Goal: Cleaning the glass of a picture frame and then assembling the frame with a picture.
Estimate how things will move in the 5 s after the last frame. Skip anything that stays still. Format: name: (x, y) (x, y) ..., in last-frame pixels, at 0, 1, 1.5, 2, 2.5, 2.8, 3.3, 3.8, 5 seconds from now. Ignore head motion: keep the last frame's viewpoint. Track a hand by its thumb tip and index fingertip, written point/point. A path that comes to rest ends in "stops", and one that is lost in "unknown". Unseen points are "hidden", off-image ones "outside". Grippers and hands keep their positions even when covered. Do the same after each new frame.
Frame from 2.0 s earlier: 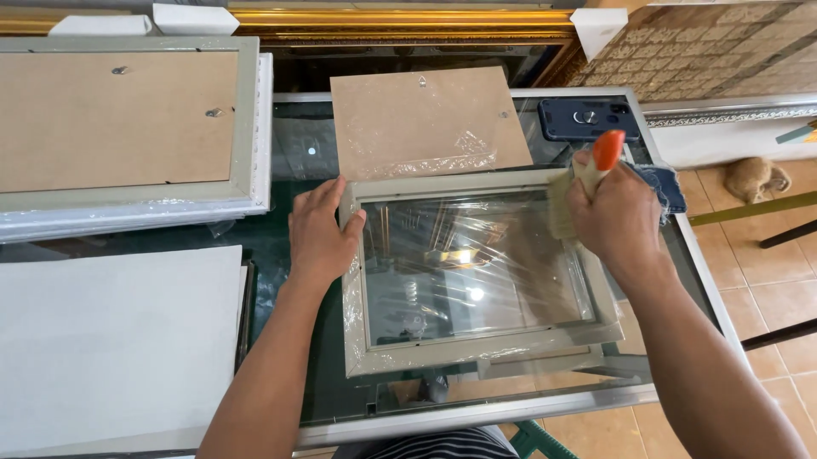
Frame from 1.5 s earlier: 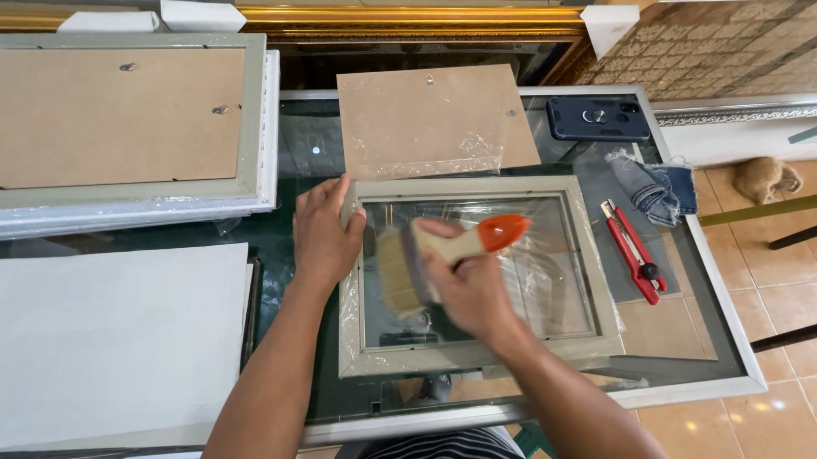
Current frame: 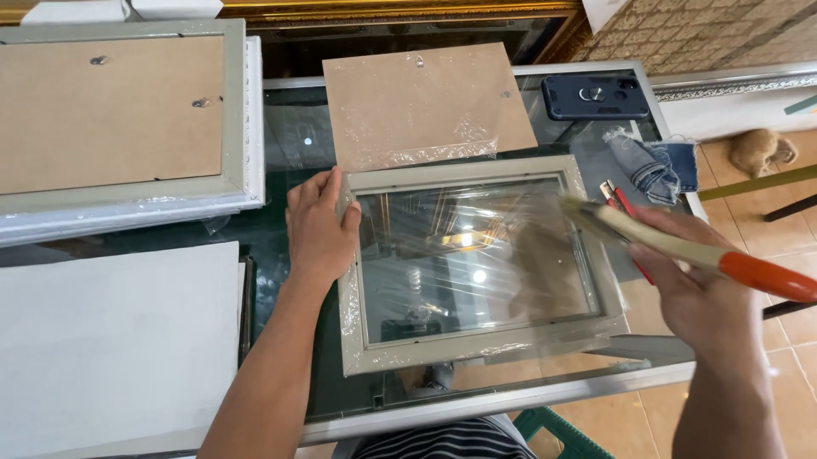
paintbrush with orange-tipped handle: (664, 242) (510, 250) (416, 259) (384, 404) (385, 247) (534, 227) (604, 156) (644, 293) (605, 264)
left hand: (351, 207)/(336, 171) (351, 206)/(334, 174) (334, 206)/(332, 170) (333, 207)/(335, 175) (337, 205)/(338, 175) (359, 206)/(341, 175) (349, 206)/(334, 174) (344, 202)/(334, 176) (419, 367)/(345, 289)
right hand: (636, 251)/(645, 215) (502, 261)/(482, 238) (431, 259)/(406, 249) (489, 395)/(410, 392) (396, 253)/(379, 225) (539, 233)/(519, 213) (589, 166)/(601, 137) (618, 299)/(595, 269) (562, 253)/(567, 221)

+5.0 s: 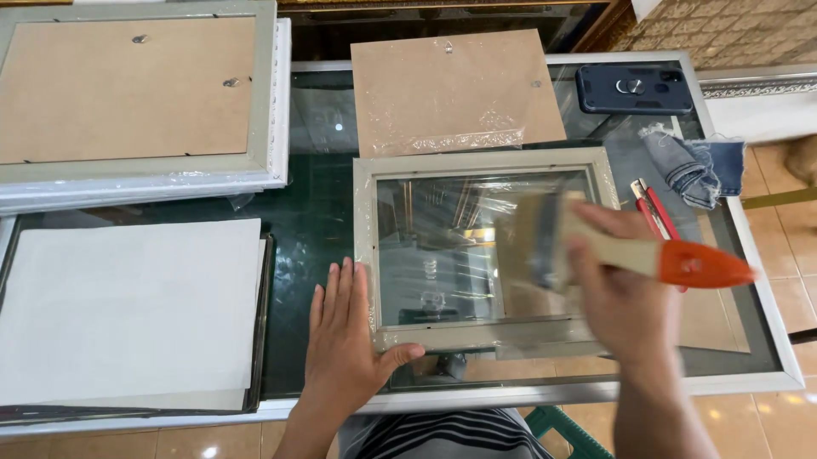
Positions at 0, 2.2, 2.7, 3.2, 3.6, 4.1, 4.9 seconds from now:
paintbrush with orange-tipped handle: (610, 251) (719, 298) (714, 300) (725, 308) stops
picture print with white back: (131, 310) hidden (114, 308) (263, 321) (524, 345) (530, 309) (491, 253)
right hand: (576, 245)/(583, 212) (710, 274)/(744, 288) (724, 270)/(751, 277) (567, 301)/(564, 278) (508, 340)/(502, 279) (652, 333)/(683, 292) (562, 219)/(582, 170)

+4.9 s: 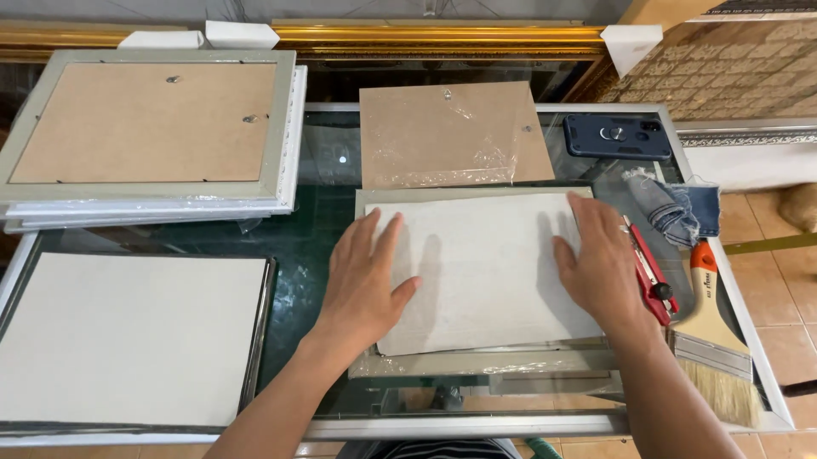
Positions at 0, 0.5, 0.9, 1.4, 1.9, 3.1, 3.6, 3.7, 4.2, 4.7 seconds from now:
clear plastic film sheet: (442, 143) (442, 143) (442, 143) (451, 146) (488, 120) (483, 268) (486, 268) (488, 267) (480, 275) (480, 275)
left hand: (415, 282)/(397, 216) (458, 289)/(444, 240) (463, 293)/(440, 239) (464, 293)/(441, 239) (459, 280)/(429, 219) (417, 270)/(434, 259) (499, 357)/(492, 282) (532, 378)/(512, 288) (531, 376)/(510, 307) (535, 375)/(518, 311)
right hand: (553, 243)/(570, 197) (507, 280)/(522, 236) (509, 201)/(528, 168) (508, 135)/(517, 135) (568, 106)/(580, 74) (571, 329)/(551, 324) (572, 284)/(556, 270) (549, 228)/(542, 203) (448, 135)/(444, 80) (461, 115)/(476, 73)

